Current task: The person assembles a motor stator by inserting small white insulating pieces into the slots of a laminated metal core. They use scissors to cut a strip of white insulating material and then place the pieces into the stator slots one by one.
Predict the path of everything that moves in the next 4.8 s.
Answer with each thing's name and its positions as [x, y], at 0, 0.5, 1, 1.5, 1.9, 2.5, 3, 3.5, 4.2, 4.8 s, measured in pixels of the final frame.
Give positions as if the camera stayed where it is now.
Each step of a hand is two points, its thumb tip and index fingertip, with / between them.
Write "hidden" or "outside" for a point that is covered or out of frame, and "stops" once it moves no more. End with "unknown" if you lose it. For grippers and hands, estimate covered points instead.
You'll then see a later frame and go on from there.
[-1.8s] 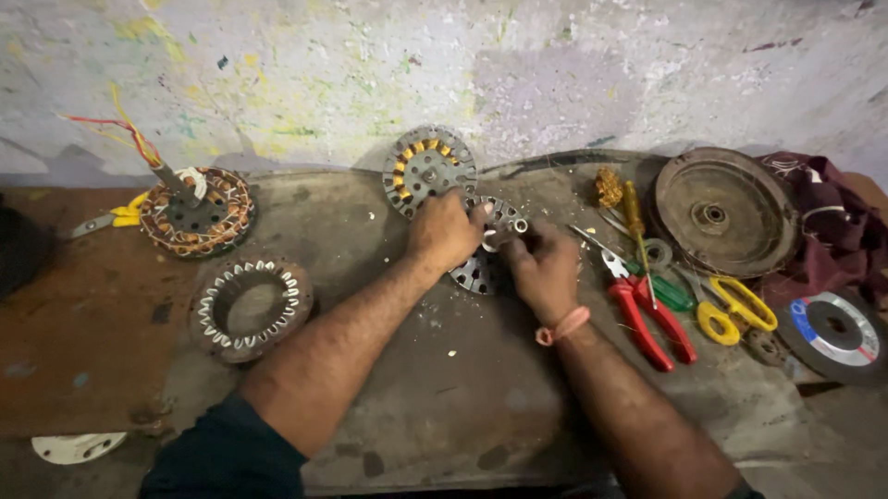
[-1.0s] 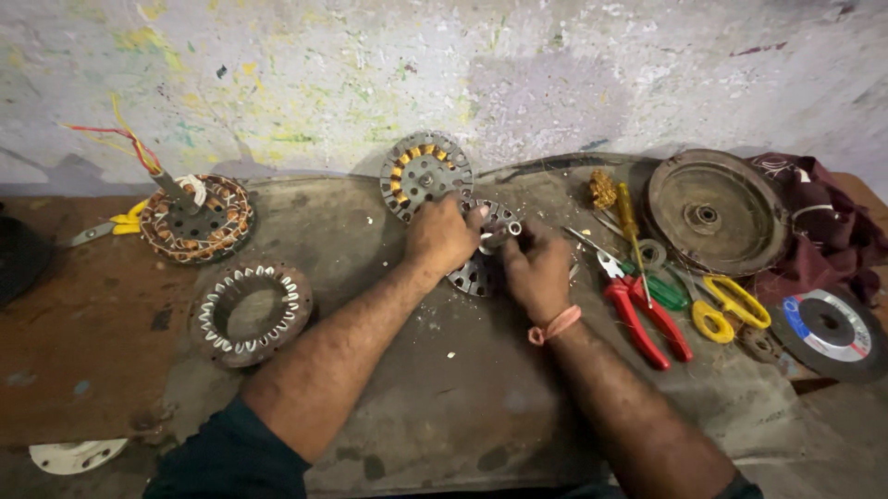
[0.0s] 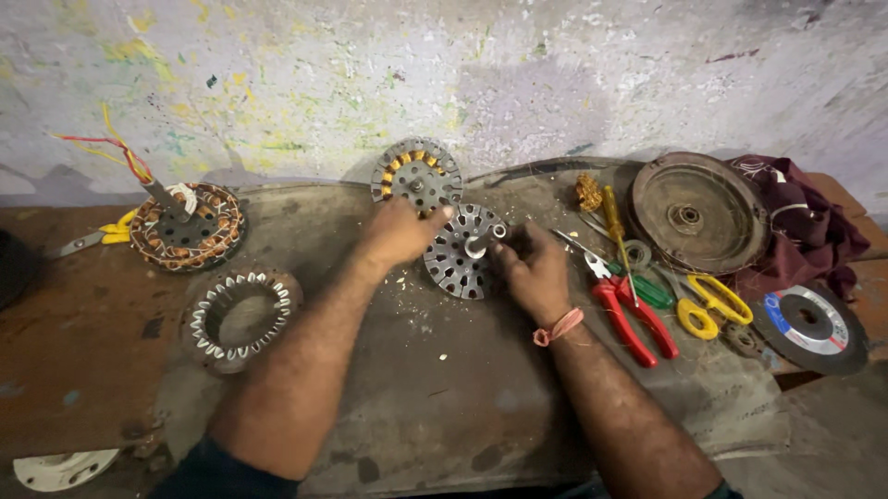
left hand: [450, 212]/[416, 233] [473, 216]/[447, 212] [476, 220]/[448, 213] [474, 217]/[447, 210] [474, 216]/[447, 209] [475, 216]/[447, 208] [478, 213]/[454, 205] [478, 202]/[465, 207] [488, 219]/[460, 221] [465, 211]/[441, 222]
right hand: [501, 248]/[508, 243] [495, 250]/[496, 248] [499, 250]/[494, 247] [493, 251]/[494, 250] [494, 249]/[498, 247] [494, 247]/[495, 248] [501, 234]/[497, 222] [529, 218]/[541, 204] [493, 251]/[490, 238] [499, 259]/[503, 254]

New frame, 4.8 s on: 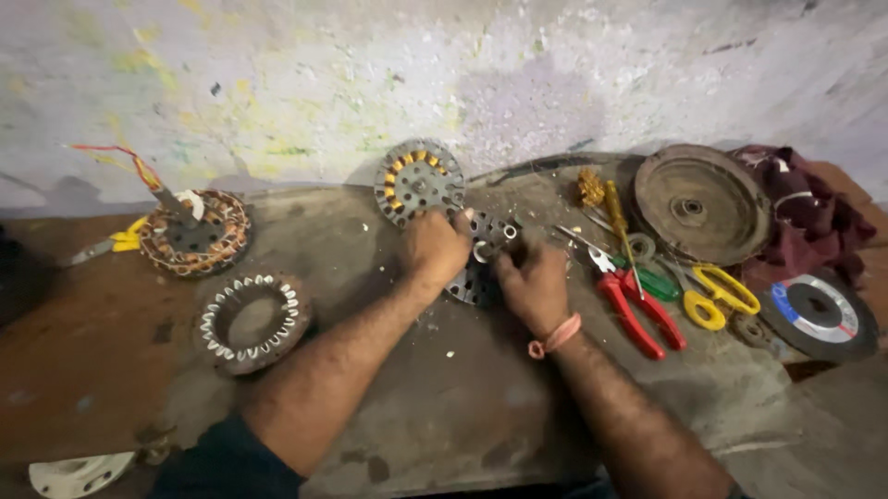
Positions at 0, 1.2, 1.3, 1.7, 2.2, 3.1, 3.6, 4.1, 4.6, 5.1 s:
long white insulating strip: hidden hidden hidden hidden hidden [447, 145] [456, 174] [437, 150] [525, 208] [506, 178]
left hand: [468, 211]/[445, 223] [470, 212]/[451, 219] [467, 215]/[452, 217] [466, 215]/[449, 218] [467, 220]/[457, 218] [466, 239]/[470, 230] [431, 226]/[397, 227] [419, 200]/[410, 198] [460, 208]/[458, 159] [434, 169]/[430, 144]
right hand: [503, 257]/[507, 253] [477, 257]/[488, 230] [471, 255]/[477, 238] [479, 261]/[475, 231] [494, 262]/[490, 241] [514, 248]/[516, 241] [533, 230]/[539, 226] [503, 263]/[524, 212] [481, 256]/[486, 237] [518, 224]/[513, 226]

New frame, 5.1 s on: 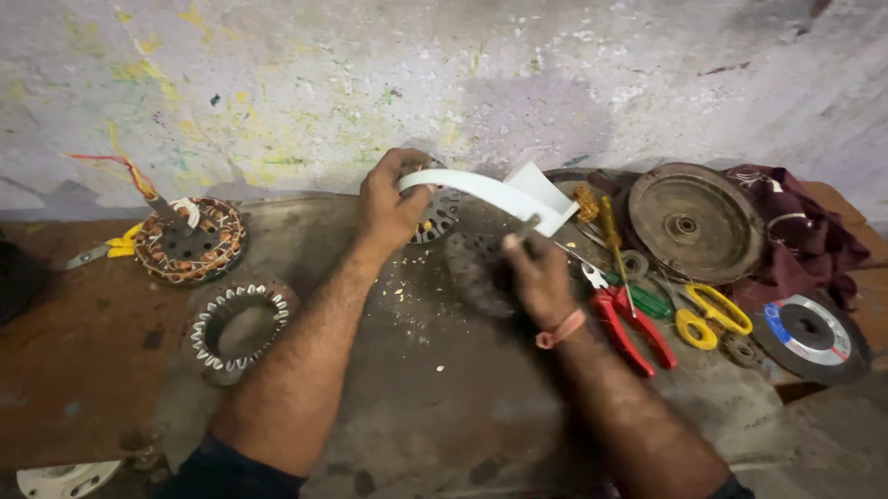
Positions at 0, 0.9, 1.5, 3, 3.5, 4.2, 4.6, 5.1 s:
long white insulating strip: [499, 194] [544, 210] [520, 203] [499, 210] [503, 189] [533, 194] [483, 205] [536, 228]
left hand: [429, 183]/[425, 158] [485, 252]/[487, 233] [493, 249]/[476, 234] [488, 240]/[485, 193] [500, 287]/[509, 251] [481, 249]/[498, 251] [497, 260]/[504, 267] [538, 328]/[542, 324]
right hand: [512, 240]/[507, 241] [512, 244]/[504, 243] [683, 233]/[717, 209] [501, 218]/[505, 203] [520, 154]/[523, 150] [545, 170]/[553, 160] [522, 186]/[519, 190] [664, 160]/[607, 150]

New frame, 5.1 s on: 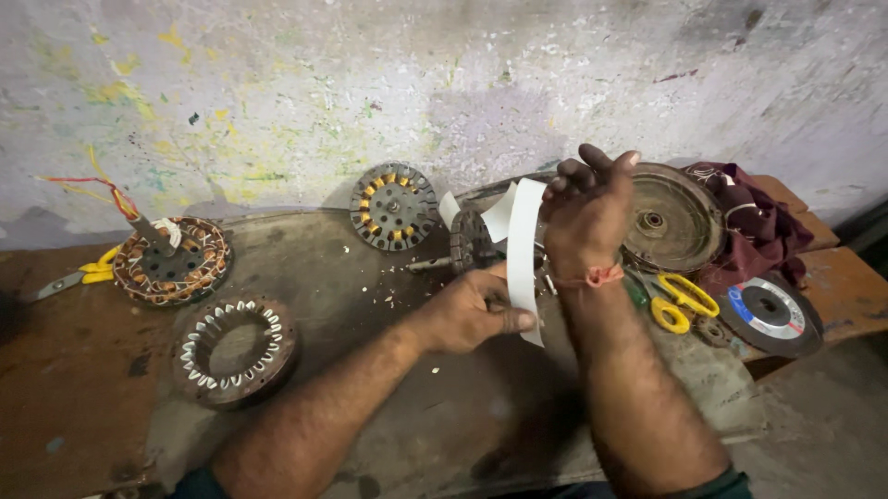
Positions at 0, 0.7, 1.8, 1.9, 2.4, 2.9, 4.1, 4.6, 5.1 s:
long white insulating strip: [523, 229] [482, 223] [439, 186] [434, 180] [431, 181] [428, 177] [428, 178] [431, 178] [422, 175]
large yellow-handled scissors: [670, 294] [670, 294] [670, 294] [670, 294] [670, 294] [670, 294] [651, 281] [683, 276] [841, 299]
left hand: [533, 324]/[535, 320] [495, 252]/[505, 251] [462, 225]/[465, 223] [462, 226]/[465, 225] [465, 229]/[466, 226] [459, 224]/[460, 221] [461, 226]/[462, 219] [462, 227]/[463, 226] [453, 222]/[455, 213]
right hand: [637, 158]/[583, 151] [504, 227]/[500, 216] [685, 312]/[685, 284] [637, 361]/[635, 335] [660, 280]/[660, 255] [666, 174]/[665, 169] [685, 302]/[676, 275] [708, 298]/[704, 268] [765, 330]/[787, 271]

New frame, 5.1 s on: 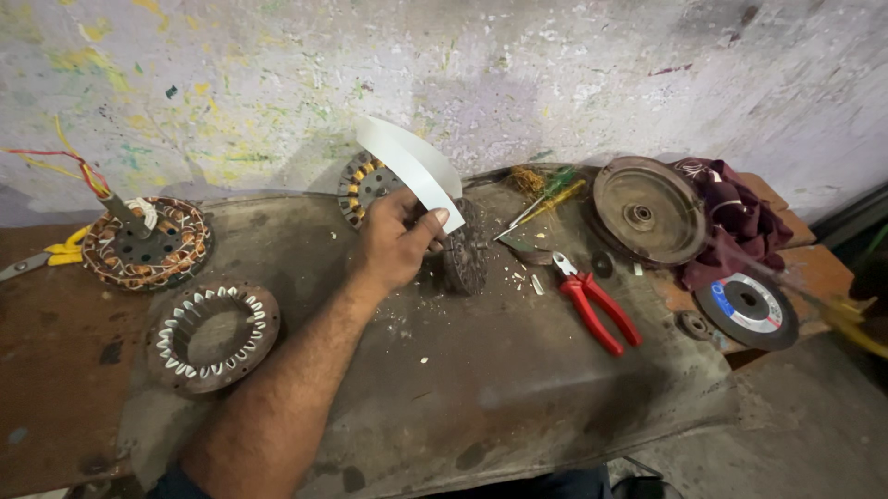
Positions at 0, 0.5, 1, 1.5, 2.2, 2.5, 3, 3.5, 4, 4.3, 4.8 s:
long white insulating strip: [412, 164] [410, 162] [420, 143] [424, 138] [430, 140] [427, 138] [449, 170] [471, 156] [483, 135] [483, 133] [487, 140]
large yellow-handled scissors: [819, 301] [583, 327] [494, 172] [488, 188] [481, 194] [480, 196] [519, 162] [513, 240] [527, 264] [506, 258] [506, 256]
left hand: [443, 213]/[445, 203] [426, 203]/[427, 186] [436, 209]/[432, 169] [431, 210]/[430, 174] [434, 209]/[433, 170] [432, 211]/[438, 174] [461, 234]/[472, 221] [433, 186]/[438, 161] [453, 135]/[452, 110] [456, 135]/[447, 113] [455, 145]/[450, 128]
right hand: [743, 328]/[765, 272] [588, 417]/[572, 319] [472, 208]/[501, 156] [472, 230]/[497, 184] [461, 239]/[487, 187] [461, 241]/[485, 190] [492, 219]/[512, 173] [493, 311]/[511, 222] [511, 323]/[507, 255] [495, 330]/[497, 255] [498, 323]/[499, 251]

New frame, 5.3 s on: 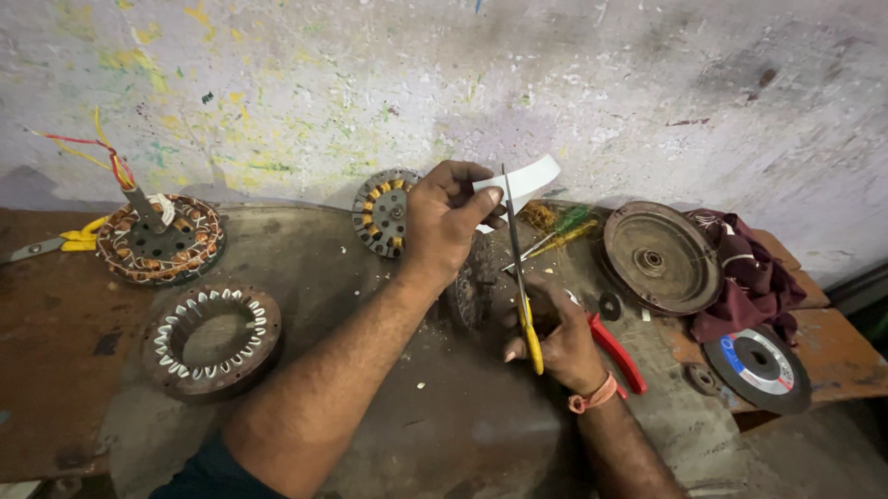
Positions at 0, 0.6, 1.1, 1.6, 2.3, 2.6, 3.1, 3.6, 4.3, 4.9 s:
long white insulating strip: [520, 180] [521, 179] [521, 181] [523, 179] [498, 211] stops
small white insulating piece: hidden hidden hidden hidden [471, 186] [477, 197] [480, 206] [483, 210] stops
large yellow-handled scissors: [520, 284] [520, 283] [519, 285] [519, 285] [558, 269] [567, 282] [566, 299] [561, 290] [553, 288] [541, 277]
left hand: [493, 193]/[491, 179] [492, 191]/[487, 177] [493, 192]/[489, 180] [493, 193]/[488, 181] [478, 191]/[474, 171] [482, 201]/[482, 183] [485, 209]/[488, 194] [489, 214]/[494, 198] stops
right hand: [504, 353]/[521, 280] [510, 352]/[518, 289] [509, 356]/[516, 293] [507, 357]/[517, 293] [530, 314]/[558, 285] [573, 307]/[582, 281] [585, 326]/[577, 308] [568, 318]/[564, 305] [562, 326]/[554, 321] [545, 328]/[540, 317]

